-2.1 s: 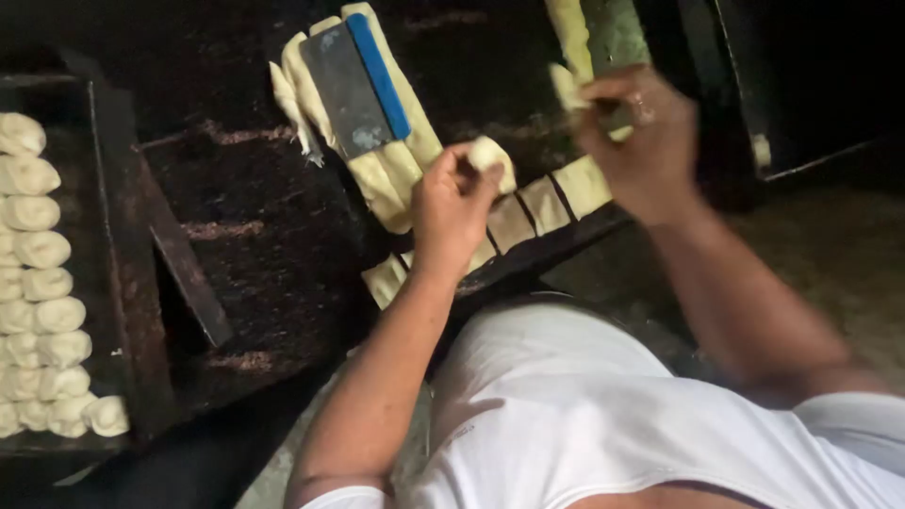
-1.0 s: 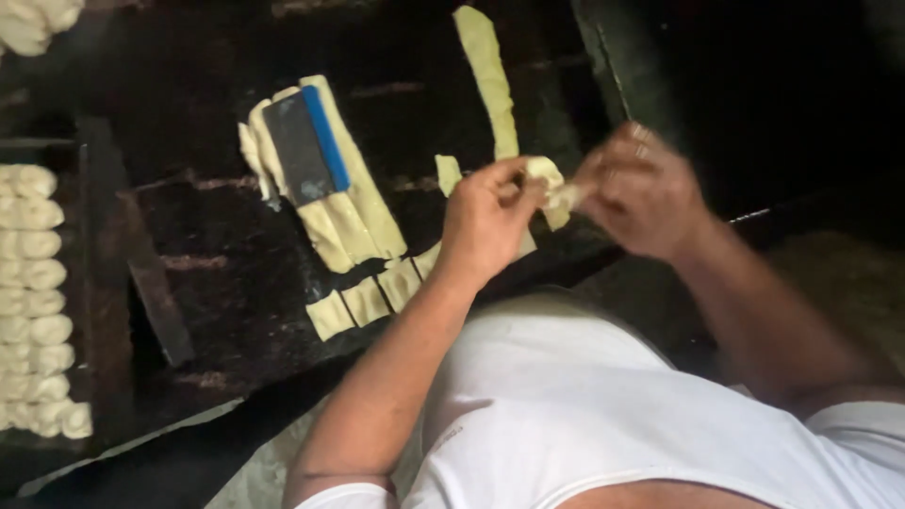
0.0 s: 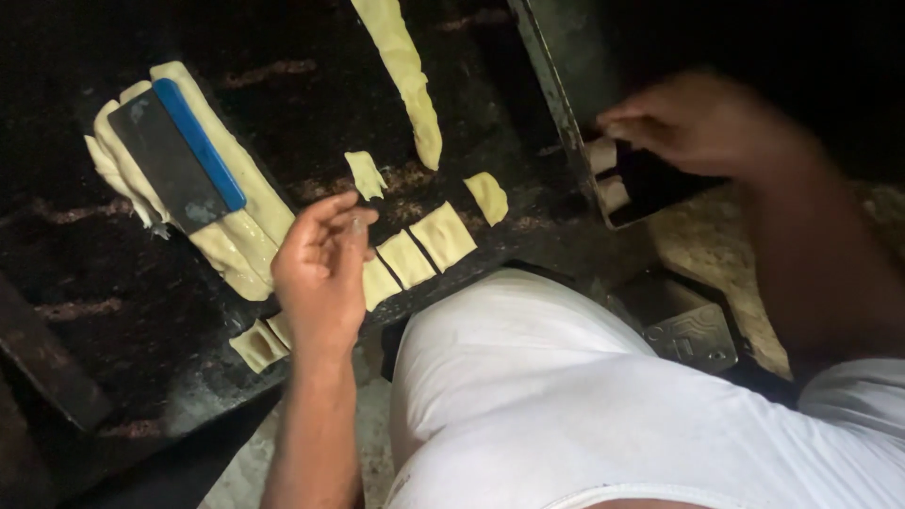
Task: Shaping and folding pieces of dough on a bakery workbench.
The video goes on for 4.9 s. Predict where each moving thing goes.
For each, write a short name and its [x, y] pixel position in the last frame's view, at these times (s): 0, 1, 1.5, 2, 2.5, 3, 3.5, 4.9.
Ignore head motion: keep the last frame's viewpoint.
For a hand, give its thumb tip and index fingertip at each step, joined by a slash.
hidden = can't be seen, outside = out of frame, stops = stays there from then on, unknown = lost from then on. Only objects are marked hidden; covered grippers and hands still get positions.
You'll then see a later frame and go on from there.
folded dough piece: [601, 154] [544, 125] stops
dough square 1: [259, 345] [259, 345] [259, 345] [270, 321] [263, 321] [321, 304] [368, 229] [559, 59]
small ragged dough scrap: [365, 174] [365, 174] [378, 138] [387, 200] hidden hidden hidden hidden
left hand: [362, 228]/[352, 196] [219, 296]/[211, 284] [234, 298]/[232, 284] [349, 292]/[329, 275] [364, 279]/[308, 218] [370, 263]/[373, 252] [432, 219]/[431, 188] [269, 248]/[261, 236]
right hand: [616, 137]/[607, 123] [617, 143]/[610, 127] [417, 139]/[389, 102] [421, 183]/[412, 172] [357, 277]/[344, 267] [397, 253]/[399, 246] [431, 219]/[431, 210] unknown

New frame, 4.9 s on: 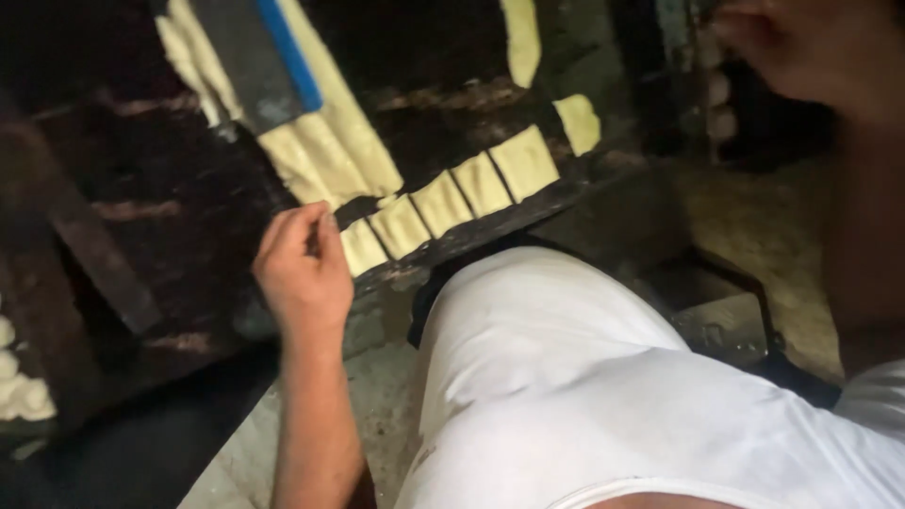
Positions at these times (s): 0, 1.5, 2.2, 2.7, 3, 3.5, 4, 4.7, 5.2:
dough square 2: [361, 247] [318, 219] [372, 241] [438, 224] [480, 183] [544, 163] [700, 37] hidden hidden
rounded dough end scrap: [577, 123] [402, 285] [349, 262] [303, 243] stops
left hand: [328, 217]/[322, 203] [370, 186]/[355, 171] [409, 194]/[426, 182] [479, 215]/[457, 189] [511, 189]/[521, 152] [540, 173]/[529, 129] [457, 169]/[452, 135] [317, 206]/[310, 191] [421, 250]/[410, 235]

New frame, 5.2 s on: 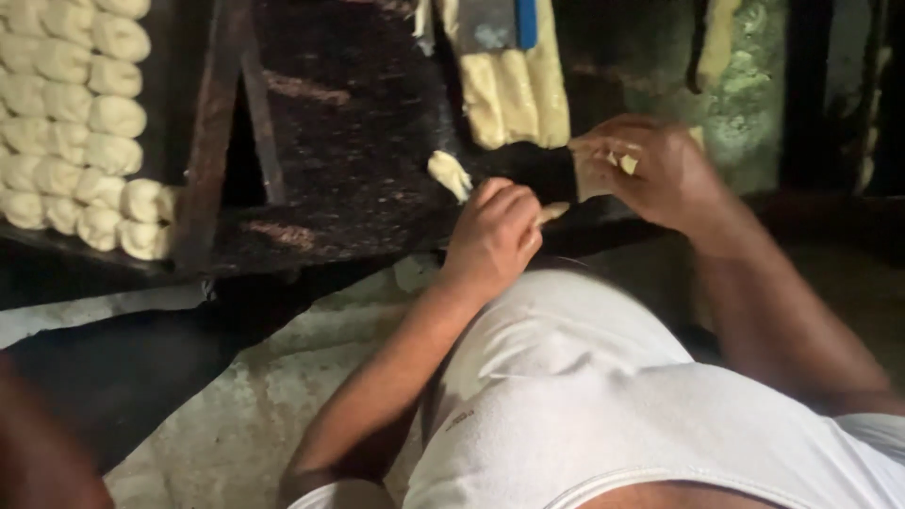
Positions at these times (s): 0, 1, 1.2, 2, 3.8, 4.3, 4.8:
dough square 3: [595, 170] [532, 139] [543, 136] [677, 128] hidden [844, 25] hidden
left hand: [533, 222]/[531, 205] [560, 160]/[556, 130] [551, 142]/[565, 126] [635, 159]/[653, 135] [608, 127]/[614, 96] [523, 136]/[525, 112] [506, 135]/[502, 118]
right hand: [588, 167]/[577, 141] [560, 124]/[561, 85] [565, 152]/[570, 126] [653, 156]/[672, 128] unknown

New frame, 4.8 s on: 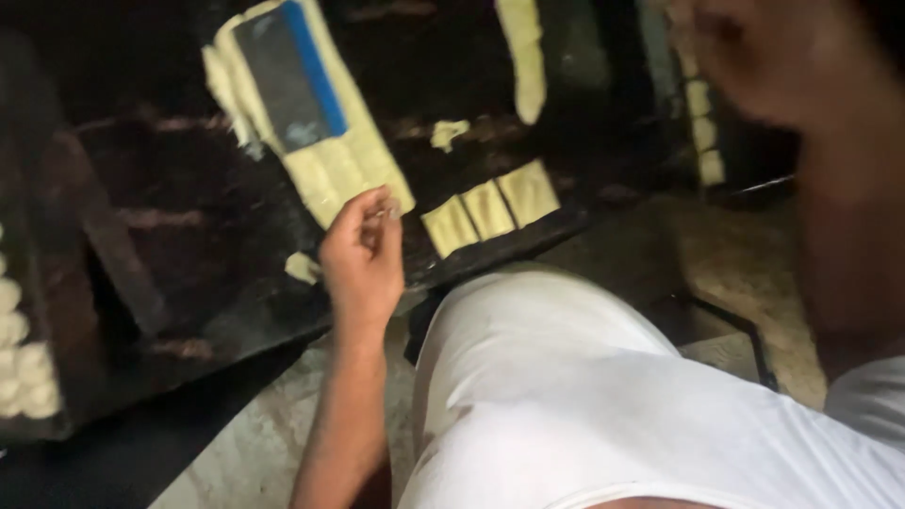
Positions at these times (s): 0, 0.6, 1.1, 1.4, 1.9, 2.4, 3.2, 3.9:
dough square 4: [450, 226] [417, 251] [270, 240] [303, 228] [359, 238] [381, 258] [440, 229] [510, 199]
rounded dough end scrap: [301, 267] [301, 267] [296, 269] [304, 333] hidden hidden hidden hidden
left hand: [396, 210]/[389, 193] [442, 251]/[447, 240] [317, 218]/[315, 207] [343, 210]/[344, 199] [403, 222]/[412, 198] [428, 241]/[415, 236] [471, 238]/[450, 195] [513, 206]/[525, 197]

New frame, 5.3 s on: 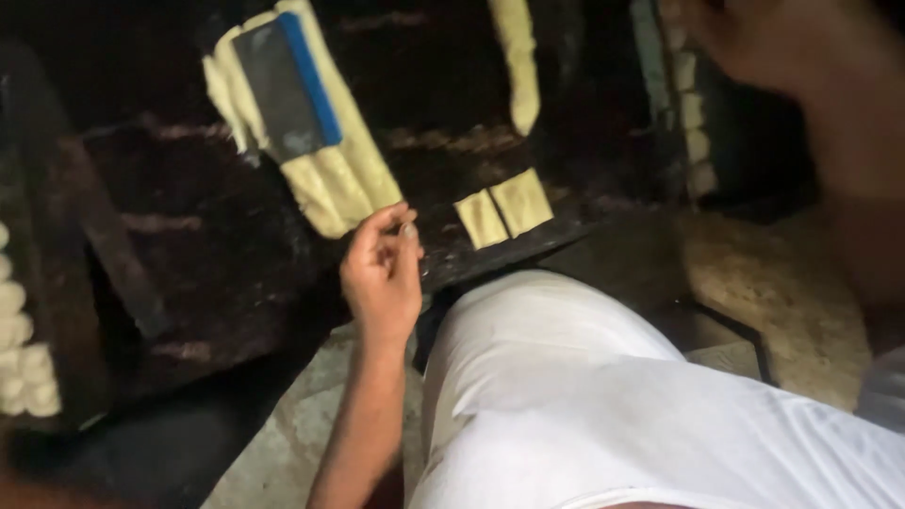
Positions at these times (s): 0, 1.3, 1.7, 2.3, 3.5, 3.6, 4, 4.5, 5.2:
dough square 5: [481, 219] [261, 299] [240, 294] [344, 237] [491, 199] [499, 192] [647, 19] hidden hidden
dough square 6: [522, 202] [522, 202] [522, 202] [522, 202] [522, 202] [522, 202] [522, 202] [522, 202] [502, 219]
left hand: [410, 229]/[403, 208] [320, 275]/[309, 245] [300, 270]/[294, 246] [390, 228]/[405, 222] [501, 195]/[510, 174] [515, 191]/[517, 165] [512, 209]/[489, 133] [466, 223]/[463, 200] [501, 236]/[482, 191]

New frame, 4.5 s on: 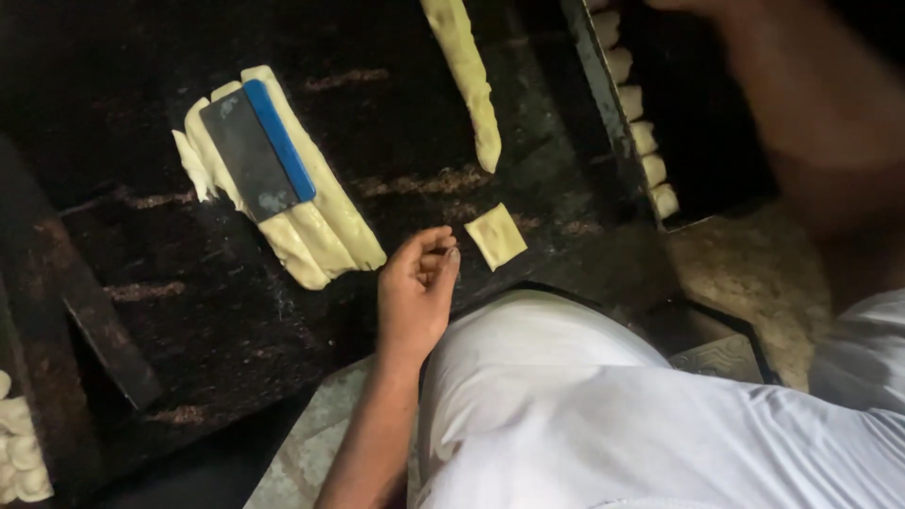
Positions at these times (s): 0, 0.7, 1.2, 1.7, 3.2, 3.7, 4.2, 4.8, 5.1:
dough square 6: [495, 236] [490, 255] [344, 323] [385, 330] hidden hidden hidden hidden hidden
long dough strip: [322, 170] [322, 170] [322, 170] [322, 170] [322, 170] [322, 170] [322, 170] [366, 301] [475, 209]
left hand: [455, 255]/[449, 233] [490, 266]/[466, 223] [418, 257]/[406, 236] [469, 268]/[474, 241] [383, 266]/[379, 241] [351, 267]/[346, 252] [360, 273]/[360, 262] [397, 228]/[370, 184] [435, 259]/[427, 222]
right hand: [652, 40]/[637, 28] [530, 229]/[534, 206] [456, 274]/[440, 264] [470, 236]/[472, 214] unknown

